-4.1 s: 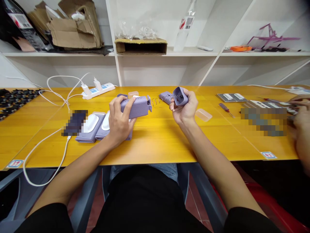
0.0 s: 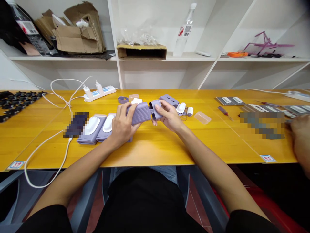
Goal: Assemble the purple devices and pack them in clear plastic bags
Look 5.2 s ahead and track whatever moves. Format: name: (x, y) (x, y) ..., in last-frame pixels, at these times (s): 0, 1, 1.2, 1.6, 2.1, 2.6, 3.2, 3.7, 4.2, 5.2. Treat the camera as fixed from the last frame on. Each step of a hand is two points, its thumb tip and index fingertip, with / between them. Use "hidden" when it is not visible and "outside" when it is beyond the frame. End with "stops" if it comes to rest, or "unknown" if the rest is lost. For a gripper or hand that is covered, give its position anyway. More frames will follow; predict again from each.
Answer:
left hand: (138, 119)/(137, 104) (136, 120)/(138, 104) (137, 120)/(138, 104) (136, 120)/(138, 104) (137, 120)/(139, 104) (140, 120)/(142, 103) (136, 110)/(126, 97) (142, 110)/(130, 106) (140, 107)/(126, 109) (143, 112)/(130, 109)
right hand: (155, 106)/(153, 106) (156, 105)/(153, 99) (156, 105)/(153, 99) (155, 106)/(153, 101) (154, 109)/(151, 102) (154, 108)/(153, 103) (154, 107)/(158, 100) (153, 111)/(156, 101) (159, 105)/(158, 101) (153, 110)/(160, 99)

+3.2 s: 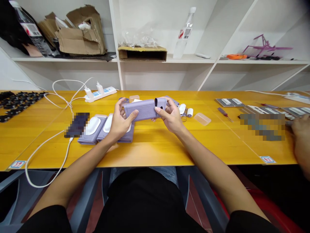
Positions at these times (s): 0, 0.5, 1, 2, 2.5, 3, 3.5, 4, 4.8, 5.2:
purple ribbed device body: (140, 110) (138, 111) (136, 110) (138, 113) (139, 113) (132, 108) (132, 108) (132, 108) (146, 124) (149, 129)
purple hollow end cap: (160, 107) (158, 107) (161, 108) (162, 106) (169, 104) (184, 98) (169, 112) (165, 114) stops
metal spring with purple plate: hidden hidden hidden hidden hidden (160, 98) (155, 115) (152, 119) stops
left hand: (137, 111)/(127, 98) (142, 111)/(131, 107) (141, 108)/(127, 109) (144, 113)/(131, 110) (142, 113)/(131, 108) (135, 106)/(124, 106) (135, 105)/(123, 105) (135, 105)/(124, 107) (151, 131)/(144, 114) (155, 136)/(151, 122)
right hand: (155, 108)/(159, 101) (154, 111)/(156, 101) (159, 106)/(158, 102) (154, 110)/(160, 100) (163, 101)/(167, 100) (179, 94)/(182, 97) (162, 108)/(166, 106) (160, 113)/(164, 115) (186, 109)/(190, 109) (187, 108)/(190, 108)

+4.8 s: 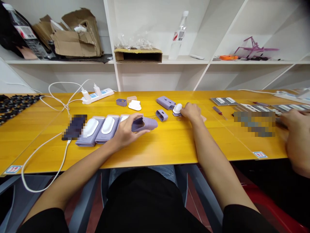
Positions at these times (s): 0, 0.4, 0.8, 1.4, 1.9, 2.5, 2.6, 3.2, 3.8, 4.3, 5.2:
purple ribbed device body: (143, 124) (146, 129) (147, 132) (146, 128) (145, 129) (144, 130) (144, 130) (143, 131) (142, 131) stops
white roller head: hidden hidden (183, 98) (152, 110) (151, 116) (149, 120) (148, 120) (146, 120) stops
left hand: (149, 131)/(141, 115) (152, 136)/(148, 122) (151, 137)/(154, 125) (152, 137)/(144, 118) (154, 142)/(144, 121) (153, 137)/(144, 121) (153, 136)/(144, 122) (153, 135)/(142, 121) (152, 134)/(142, 121) (151, 133)/(142, 120) (147, 127)/(142, 120)
right hand: (182, 109)/(186, 108) (183, 108)/(187, 108) (181, 98)/(185, 92) (154, 108)/(154, 105) (153, 116)/(151, 111) (151, 124)/(152, 115) (150, 125)/(151, 117) (149, 123)/(150, 116) (148, 125)/(149, 117) (148, 128)/(149, 119) (148, 127)/(147, 120)

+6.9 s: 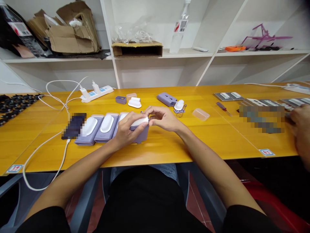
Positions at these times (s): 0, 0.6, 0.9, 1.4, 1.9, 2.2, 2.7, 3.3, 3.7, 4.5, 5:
purple ribbed device body: (141, 133) (139, 130) (139, 131) (140, 128) (145, 121) (148, 121) (151, 124) (150, 125) (149, 126) stops
white roller head: (140, 121) (139, 121) (139, 121) (140, 119) (136, 109) (137, 110) (139, 117) (139, 117) (139, 118) (144, 121) (147, 116)
left hand: (145, 123)/(146, 118) (144, 124)/(145, 118) (145, 124)/(145, 118) (148, 127)/(139, 109) (142, 122)/(137, 102) (142, 122)/(140, 102) (143, 131)/(141, 111) (144, 131)/(141, 112) (146, 132)/(140, 114) (149, 132)/(147, 112) (147, 128)/(147, 107)
right hand: (146, 127)/(146, 119) (136, 138)/(135, 127) (137, 136)/(137, 128) (139, 133)/(137, 122) (146, 116)/(144, 110) (149, 115)/(143, 110) (150, 119)/(144, 112) (150, 120)/(144, 113) (148, 121)/(142, 115) (149, 117)/(141, 119) (151, 106)/(143, 119)

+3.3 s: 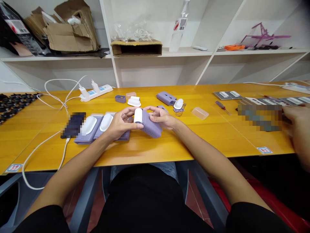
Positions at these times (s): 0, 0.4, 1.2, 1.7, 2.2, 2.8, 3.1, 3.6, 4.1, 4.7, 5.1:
purple ribbed device body: (150, 124) (148, 125) (148, 128) (150, 126) (148, 120) (143, 120) (143, 121) (145, 123) (144, 125) stops
white roller head: (139, 116) (139, 117) (143, 119) (147, 114) (148, 111) (142, 112) (141, 112) (143, 114) (151, 117) (148, 114) (148, 112)
clear plastic cover: (200, 113) (200, 113) (200, 113) (200, 113) (200, 113) (200, 113) (200, 113) (179, 111) (150, 108) (149, 111) (148, 110)
left hand: (143, 130)/(140, 111) (145, 131)/(140, 113) (148, 130)/(147, 110) (146, 126)/(146, 105) (143, 123)/(142, 103) (142, 122)/(140, 103) (142, 122)/(140, 104) (144, 124)/(138, 104) (142, 122)/(138, 104) (141, 121)/(135, 105) (141, 120)/(135, 106)
right hand: (149, 118)/(143, 111) (148, 120)/(141, 114) (148, 116)/(140, 118) (150, 105)/(142, 117) (153, 103)/(147, 114) (142, 114)/(140, 114) (170, 91)/(171, 96) (194, 106)/(195, 105) (149, 106)/(147, 103) (146, 116)/(141, 106) (147, 113)/(141, 105)

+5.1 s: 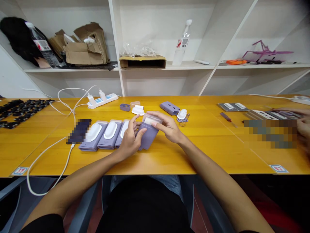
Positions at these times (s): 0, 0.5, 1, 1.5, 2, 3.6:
purple ribbed device body: (148, 135) (148, 135) (148, 135) (147, 135) (146, 132) (147, 116)
white roller head: (152, 122) (153, 122) (152, 121) (151, 121) (146, 118) (153, 101)
clear plastic cover: (153, 120) (154, 118) (153, 118) (151, 120) (146, 117) (153, 100)
left hand: (145, 129)/(139, 115) (145, 129)/(141, 117) (145, 128)/(141, 117) (146, 129)/(141, 114) (143, 125)/(138, 108) (144, 126)/(145, 107)
right hand: (151, 123)/(145, 114) (154, 119)/(149, 111) (154, 119)/(149, 112) (150, 122)/(144, 115) (143, 149)/(146, 107) (144, 136)/(164, 95)

